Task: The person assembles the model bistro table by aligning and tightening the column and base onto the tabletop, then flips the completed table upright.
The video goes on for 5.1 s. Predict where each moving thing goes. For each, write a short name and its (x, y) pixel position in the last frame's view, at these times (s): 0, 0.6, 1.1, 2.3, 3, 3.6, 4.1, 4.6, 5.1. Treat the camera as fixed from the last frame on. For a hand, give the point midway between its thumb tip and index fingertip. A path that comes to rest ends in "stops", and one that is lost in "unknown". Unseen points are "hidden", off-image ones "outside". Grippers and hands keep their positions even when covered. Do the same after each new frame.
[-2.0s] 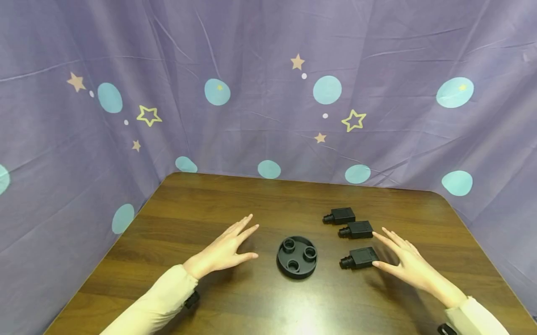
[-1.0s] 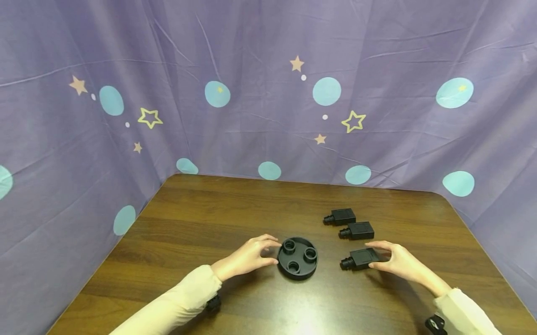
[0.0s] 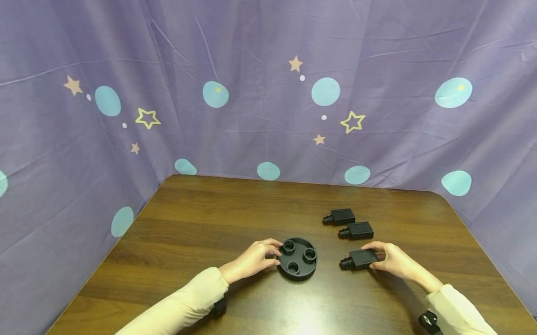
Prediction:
black rectangular threaded leg: (360, 260) (355, 252) (344, 247) (321, 243) (317, 243) (317, 245) stops
right hand: (360, 258) (354, 252) (344, 246) (316, 239) (312, 237) (310, 239) (310, 240) stops

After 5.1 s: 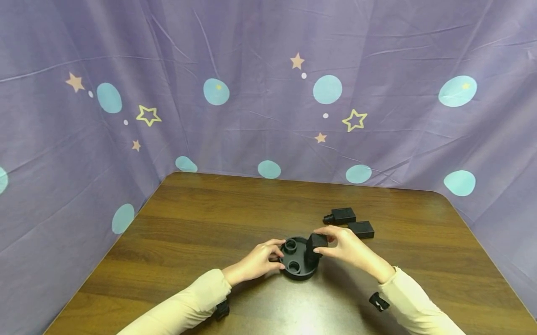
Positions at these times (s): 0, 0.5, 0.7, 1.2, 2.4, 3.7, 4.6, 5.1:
right hand: (307, 241) (305, 245) (306, 243) (302, 235) (307, 242) (300, 247) (295, 238) (304, 235)

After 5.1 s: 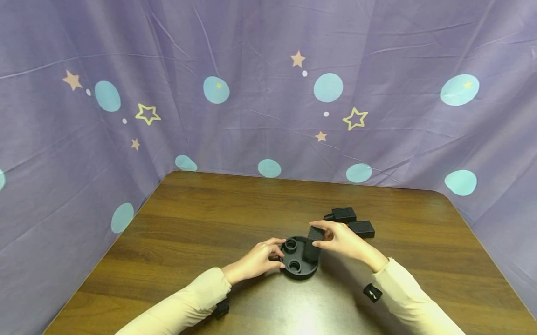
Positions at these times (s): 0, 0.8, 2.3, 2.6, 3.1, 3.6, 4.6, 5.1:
black rectangular threaded leg: (314, 244) (316, 247) (313, 252) (313, 252) (314, 252) (309, 254) (284, 260) (283, 256)
black rectangular threaded leg: (360, 229) (360, 229) (360, 229) (355, 230) (356, 230) (356, 230) (326, 248) (316, 243)
left hand: (278, 263) (278, 263) (307, 255) (312, 253) (314, 251) (306, 254) (278, 258) (282, 255)
right hand: (304, 234) (311, 243) (335, 228) (347, 227) (353, 228) (354, 230) (325, 245) (315, 240)

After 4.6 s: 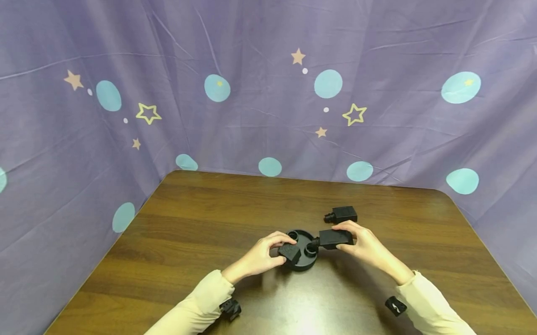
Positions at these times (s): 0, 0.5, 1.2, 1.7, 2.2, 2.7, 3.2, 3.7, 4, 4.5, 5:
black rectangular threaded leg: (290, 253) (289, 249) (287, 245) (287, 244) (287, 245) (287, 246) (287, 246) (287, 245) (286, 244) (278, 237) (280, 231)
black rectangular threaded leg: (332, 239) (323, 235) (314, 241) (310, 241) (309, 238) (314, 242) (316, 243) (316, 244) (316, 246) (300, 253) (298, 251)
left hand: (284, 251) (289, 248) (282, 243) (283, 242) (282, 242) (282, 243) (282, 242) (281, 242) (280, 240) (271, 231) (270, 225)
right hand: (329, 237) (320, 233) (307, 238) (302, 240) (304, 235) (305, 232) (311, 240) (314, 245) (313, 248) (305, 251) (318, 236)

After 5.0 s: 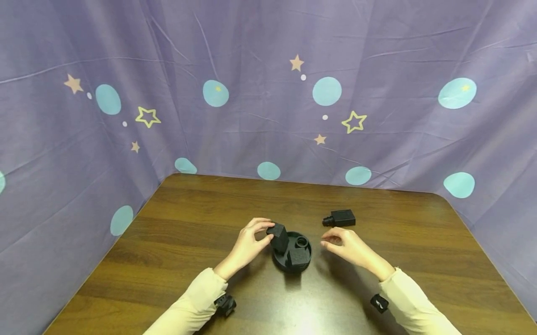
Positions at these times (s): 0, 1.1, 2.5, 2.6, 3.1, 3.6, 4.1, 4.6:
black rectangular threaded leg: (279, 237) (278, 234) (281, 229) (281, 228) (283, 225) stops
black rectangular threaded leg: (296, 259) (296, 257) (286, 255) (285, 255) (283, 252) stops
black rectangular threaded leg: (340, 218) (340, 219) (339, 222) (338, 223) (331, 228) (327, 234) (320, 237) (313, 238)
left hand: (268, 231) (295, 256) (281, 253) (280, 252) (276, 247) (275, 246) (276, 247) (279, 250)
right hand: (316, 241) (336, 217) (340, 222) (339, 223) (331, 229) (322, 233) (316, 234) (307, 232)

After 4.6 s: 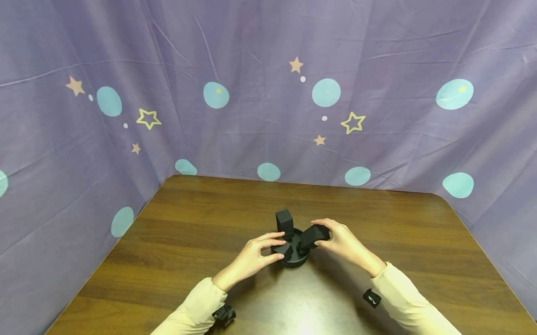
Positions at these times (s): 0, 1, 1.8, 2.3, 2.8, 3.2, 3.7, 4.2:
black rectangular threaded leg: (313, 237) (306, 241) (303, 240) (301, 242) (301, 238) (303, 237) (305, 238) (307, 240)
right hand: (307, 232) (299, 235) (291, 235) (293, 237) (291, 229) (292, 228) (299, 228) (305, 233)

